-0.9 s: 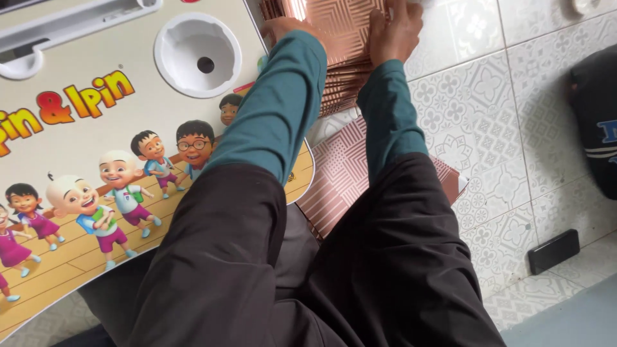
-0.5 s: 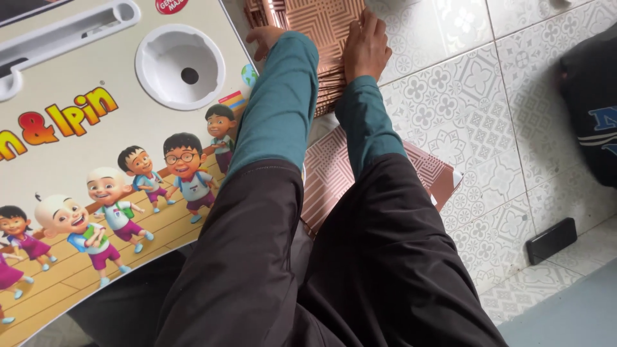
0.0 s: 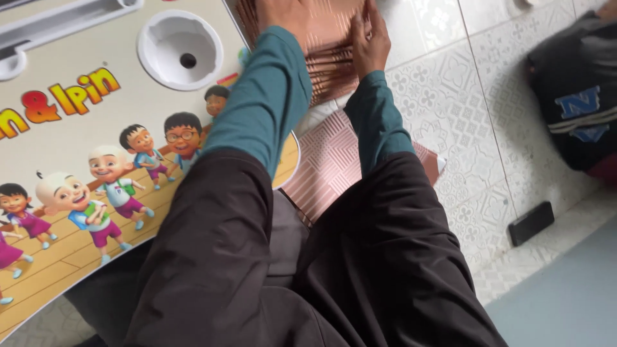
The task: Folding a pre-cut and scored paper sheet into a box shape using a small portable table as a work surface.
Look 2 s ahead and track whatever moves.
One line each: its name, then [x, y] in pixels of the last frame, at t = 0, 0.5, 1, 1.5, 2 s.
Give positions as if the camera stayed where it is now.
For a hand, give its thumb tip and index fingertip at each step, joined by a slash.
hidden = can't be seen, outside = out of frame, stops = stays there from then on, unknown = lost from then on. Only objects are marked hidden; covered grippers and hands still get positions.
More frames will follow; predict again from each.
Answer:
pink patterned paper sheet with white corner flaps: [339, 169] [339, 169] [355, 176] [360, 180] [362, 183]
left hand: [308, 21]/[306, 7] [358, 79]/[365, 57] [317, 175]/[305, 145] [312, 185]/[302, 169] [309, 184]/[300, 170]
right hand: [357, 17]/outside [389, 171]/[405, 157] [394, 223]/[412, 218] [395, 226]/[412, 217] [400, 223]/[409, 219]

